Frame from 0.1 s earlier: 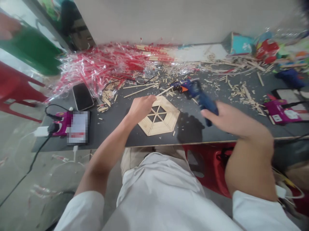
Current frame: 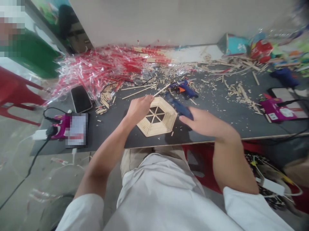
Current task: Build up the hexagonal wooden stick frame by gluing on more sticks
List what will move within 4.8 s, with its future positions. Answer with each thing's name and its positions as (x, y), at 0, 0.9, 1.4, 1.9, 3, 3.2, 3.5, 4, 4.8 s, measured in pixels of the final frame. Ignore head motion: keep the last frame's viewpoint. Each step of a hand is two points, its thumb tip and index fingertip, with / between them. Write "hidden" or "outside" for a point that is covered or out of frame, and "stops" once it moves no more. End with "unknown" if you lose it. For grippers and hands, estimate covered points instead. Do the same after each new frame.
dark blue hand cutter: (178, 106) (165, 103) (165, 104) (164, 103) (165, 92) (180, 92) (220, 89) (209, 98) (223, 96)
thin wooden stick: (161, 90) (167, 90) (167, 91) (165, 90) (177, 90) stops
left hand: (151, 100)/(152, 101) (155, 101)/(155, 105) (155, 103)/(155, 105) (154, 103)/(154, 105) (148, 99)/(149, 99) (146, 103)/(150, 97) (153, 104)/(150, 100) (150, 103)/(144, 99) (143, 83)/(142, 90)
right hand: (181, 118)/(183, 119) (166, 114)/(164, 110) (164, 115)/(162, 113) (162, 110)/(168, 119) (167, 100)/(174, 107) (178, 102)/(182, 111) (212, 100)/(212, 104) (208, 102)/(221, 97) (183, 94)/(179, 93)

